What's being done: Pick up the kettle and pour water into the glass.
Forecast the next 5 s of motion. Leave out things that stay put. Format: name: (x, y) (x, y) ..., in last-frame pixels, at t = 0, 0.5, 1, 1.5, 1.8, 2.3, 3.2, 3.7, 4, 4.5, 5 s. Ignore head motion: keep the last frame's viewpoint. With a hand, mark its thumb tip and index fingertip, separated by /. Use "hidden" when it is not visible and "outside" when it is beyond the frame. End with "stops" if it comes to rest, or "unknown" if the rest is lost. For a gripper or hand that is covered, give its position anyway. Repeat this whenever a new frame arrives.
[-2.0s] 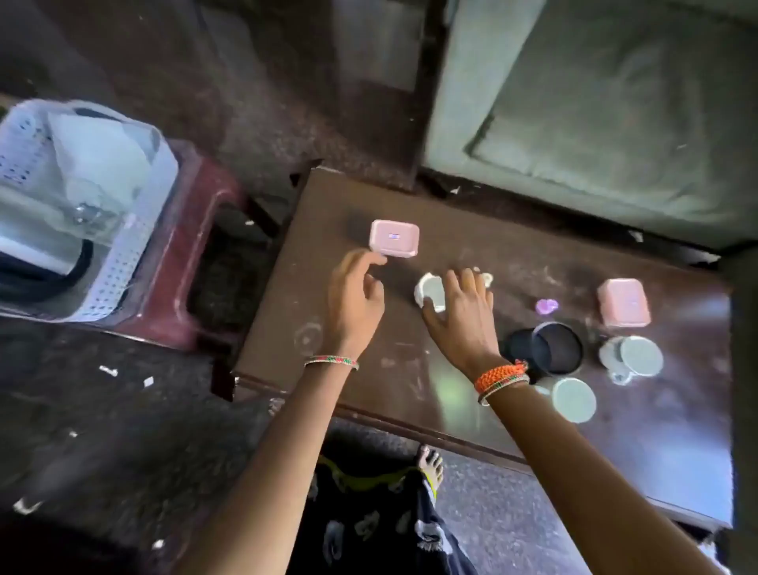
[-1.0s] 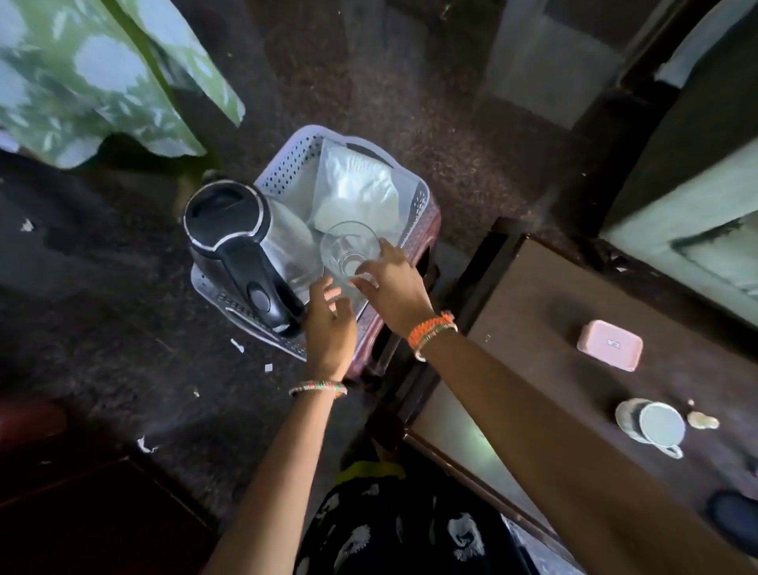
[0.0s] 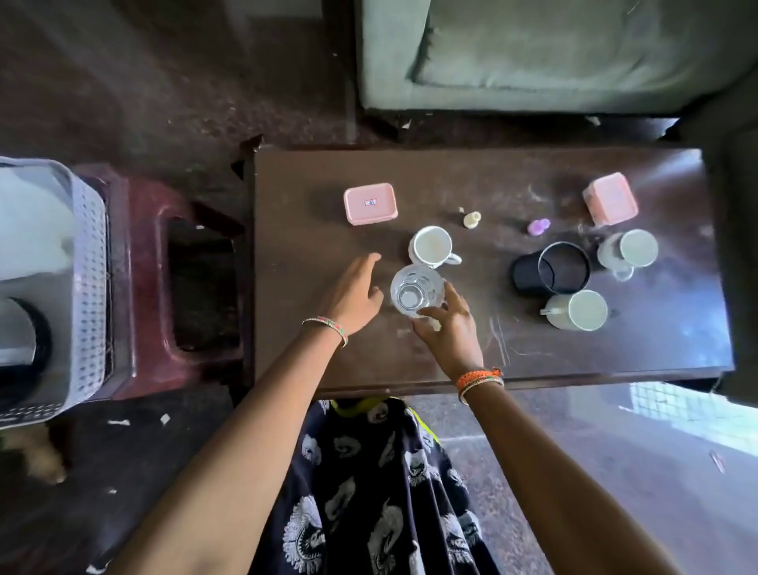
clear drinking glass: (417, 292) (394, 291) (394, 291) (394, 291) (394, 291) (400, 291) stops
steel kettle with black handle: (21, 350) (21, 350) (21, 350) (31, 332) (11, 307) (321, 257) (509, 320) (517, 327) (510, 331) stops
left hand: (374, 290)/(378, 258) (302, 258)/(321, 236) outside outside outside (105, 237)/(92, 174) (414, 318)/(392, 267) (412, 320)/(389, 267) (411, 320)/(390, 268) (407, 319)/(390, 269) (401, 313)/(389, 271)
right hand: (415, 328)/(414, 315) (367, 317)/(387, 283) outside outside outside (221, 321)/(299, 330) (503, 318)/(537, 315) (479, 297)/(519, 302) (466, 306)/(502, 310) (461, 302)/(501, 304) (456, 301)/(495, 306)

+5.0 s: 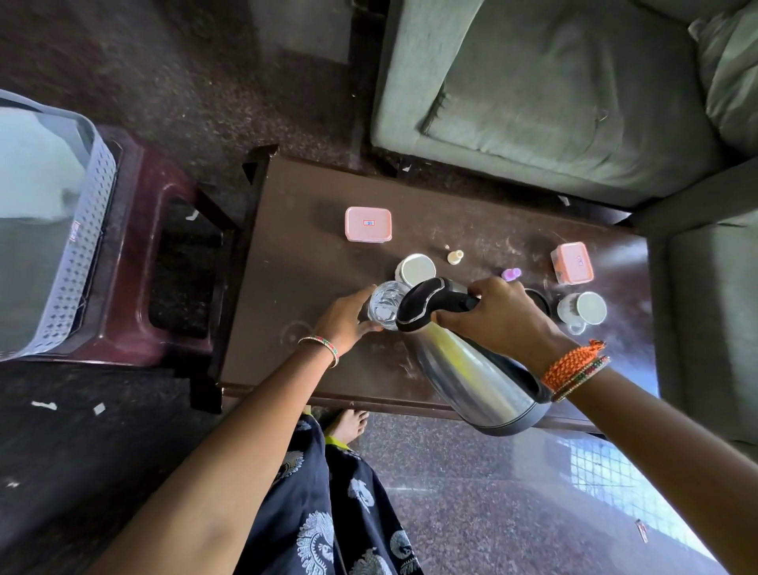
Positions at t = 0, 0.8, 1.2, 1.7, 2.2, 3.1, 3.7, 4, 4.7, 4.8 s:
steel kettle with black handle: (471, 359) (486, 360) (486, 364) (483, 358) (479, 359) (476, 358) (460, 348) (408, 306) (97, 207) (66, 210)
left hand: (380, 326)/(376, 285) (381, 325)/(376, 285) (383, 324)/(377, 285) (381, 325)/(375, 285) (381, 326)/(377, 287) (379, 324)/(378, 290) (375, 299)/(393, 289) (354, 247)/(374, 241) outside outside
right hand: (437, 313)/(470, 322) (450, 312)/(490, 320) (448, 319)/(490, 327) (444, 309)/(483, 319) (437, 310)/(475, 317) (455, 323)/(495, 337) (508, 302)/(519, 346) (496, 247)/(491, 299) outside outside

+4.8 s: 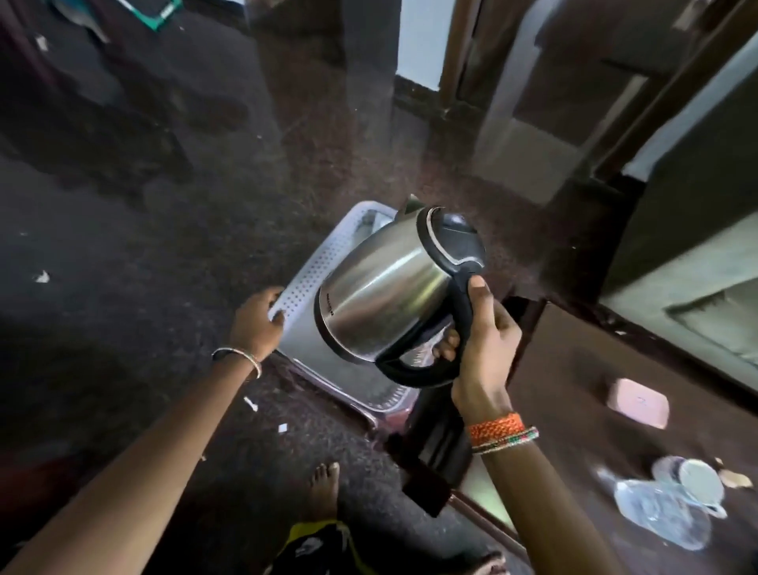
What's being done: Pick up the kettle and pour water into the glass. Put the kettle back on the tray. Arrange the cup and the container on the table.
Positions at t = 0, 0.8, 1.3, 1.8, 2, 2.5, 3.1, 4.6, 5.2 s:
clear drinking glass: (663, 513) (663, 513) (663, 513) (666, 509) (653, 502) outside outside (752, 438) (752, 438)
steel kettle with black handle: (397, 293) (346, 307) (316, 305) stops
left hand: (279, 315)/(280, 293) (261, 325)/(277, 302) (461, 441)/(470, 436) (634, 516)/(646, 484) (628, 509)/(643, 481) (679, 451)/(705, 457) (726, 429)/(742, 420) (745, 550)/outside (529, 370)/(540, 339)
right hand: (473, 279)/(465, 315) (340, 318)/(353, 335) (534, 419)/(543, 415) (668, 542)/(736, 516) (645, 525)/(710, 511) outside outside outside (588, 406)/(596, 373)

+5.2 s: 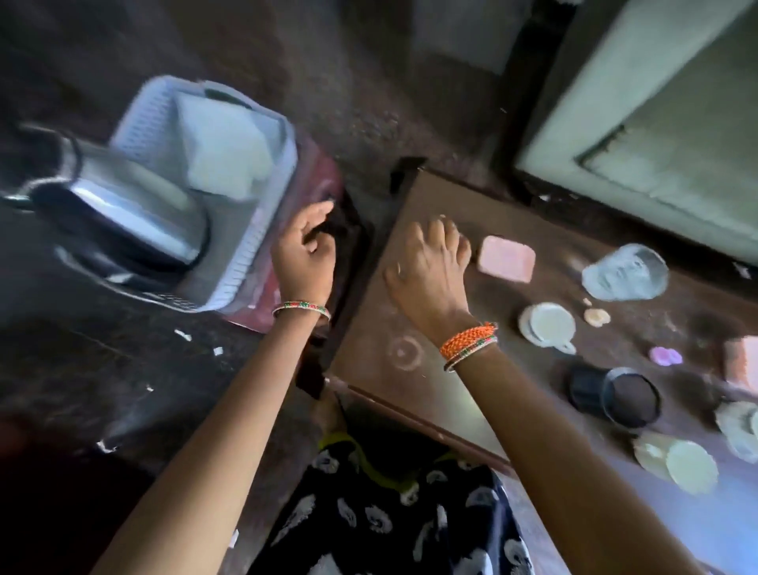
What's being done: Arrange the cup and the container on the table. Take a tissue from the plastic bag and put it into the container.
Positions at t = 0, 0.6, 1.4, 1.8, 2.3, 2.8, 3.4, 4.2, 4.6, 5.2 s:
clear plastic bag with blue zip: (225, 147) (225, 147) (295, 147) (522, 306) (550, 342) (538, 302) (523, 324) (467, 332) (503, 339) (499, 343)
white tissue: (227, 148) (227, 148) (313, 144) (538, 302) (555, 374) (524, 325) (519, 331) (427, 308) (489, 337) (562, 319)
left hand: (321, 241)/(332, 205) (218, 236)/(212, 210) (261, 184)/(243, 176) (492, 288)/(495, 286) (568, 315)/(579, 316) (548, 288)/(522, 221) (512, 287)/(507, 310) (501, 310)/(501, 308) (486, 315)/(484, 319) (483, 312)/(471, 332)
right hand: (395, 269)/(410, 234) (231, 190)/(260, 128) (314, 179)/(313, 178) (550, 340)/(537, 330) (608, 318)/(581, 326) (571, 299)/(547, 294) (617, 334)/(608, 300) (491, 322)/(483, 322) (508, 327)/(511, 305) (591, 300)/(594, 299)

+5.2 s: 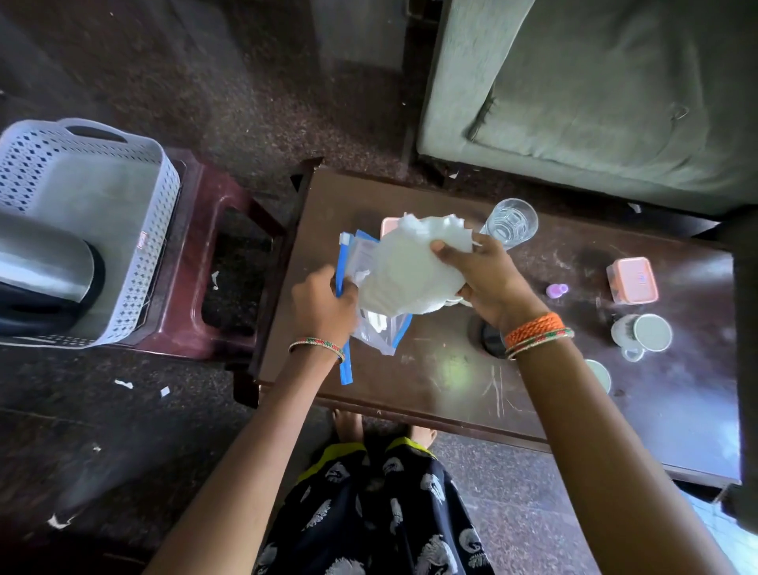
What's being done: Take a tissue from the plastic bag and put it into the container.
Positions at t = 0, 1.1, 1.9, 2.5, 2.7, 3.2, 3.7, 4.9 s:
black cylindrical container: (493, 339) (493, 339) (493, 339) (493, 339) (528, 335) (544, 345) (564, 336) (564, 336)
clear plastic bag with blue zip: (372, 302) (358, 347) (350, 344) stops
white tissue: (415, 267) (450, 294) (525, 325) (577, 326) (558, 343) (525, 326) stops
left hand: (349, 277)/(340, 298) (394, 317)/(384, 308) (495, 306)/(501, 308) (519, 326)/(521, 308) (505, 328)/(512, 311) (530, 337)/(534, 301) (519, 329)/(522, 312) (517, 323)/(521, 304)
right hand: (431, 244)/(430, 242) (470, 283)/(467, 283) (541, 332)/(540, 319) (608, 344)/(597, 334) (599, 348)/(570, 331) (546, 326)/(532, 311) (551, 342)/(546, 314) (555, 332)/(554, 325)

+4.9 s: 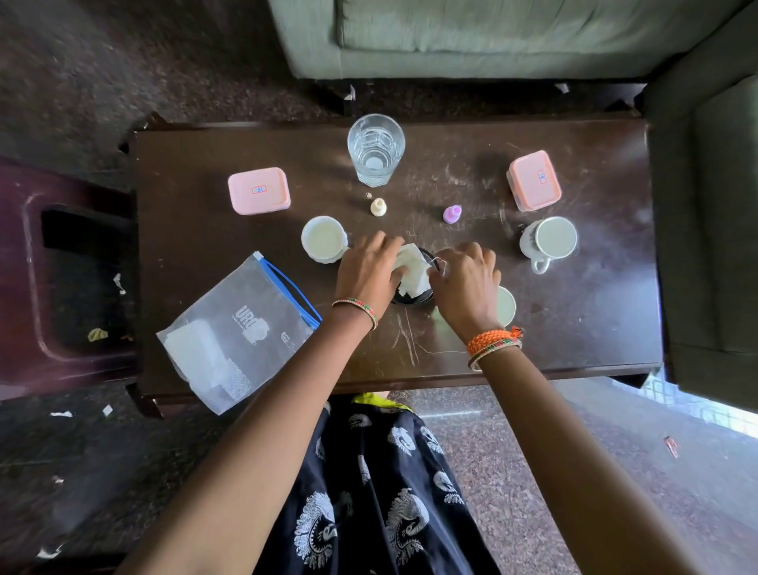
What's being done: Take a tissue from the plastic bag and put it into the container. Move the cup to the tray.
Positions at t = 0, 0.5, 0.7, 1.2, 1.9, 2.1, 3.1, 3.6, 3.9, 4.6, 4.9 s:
black cylindrical container: (413, 285) (413, 285) (413, 285) (413, 285) (401, 276) (408, 266) (442, 144) (451, 159) stops
white tissue: (412, 270) (403, 273) (400, 267) (411, 266) (401, 271) (404, 265) (444, 128) (457, 133) stops
plain pale green mug: (505, 306) (505, 306) (505, 306) (505, 306) (505, 306) (505, 306) (505, 306) (505, 306) (505, 306) (459, 279) (457, 233)
left hand: (397, 267)/(398, 244) (376, 263)/(383, 259) (377, 262)/(382, 260) (397, 258)/(396, 239) (369, 266)/(382, 253) (345, 252)/(363, 222) (358, 175)/(383, 152) (416, 281)/(443, 255) (437, 322)/(429, 282) (425, 288)/(428, 301) (431, 246)/(430, 269)
right hand: (439, 268)/(442, 258) (431, 269)/(420, 266) (408, 271)/(412, 266) (424, 265)/(429, 252) (392, 296)/(418, 239) (400, 293)/(418, 232) (426, 159)/(469, 90) (490, 252)/(502, 222) (491, 321)/(520, 297) (434, 295)/(469, 248) (550, 268)/(554, 277)

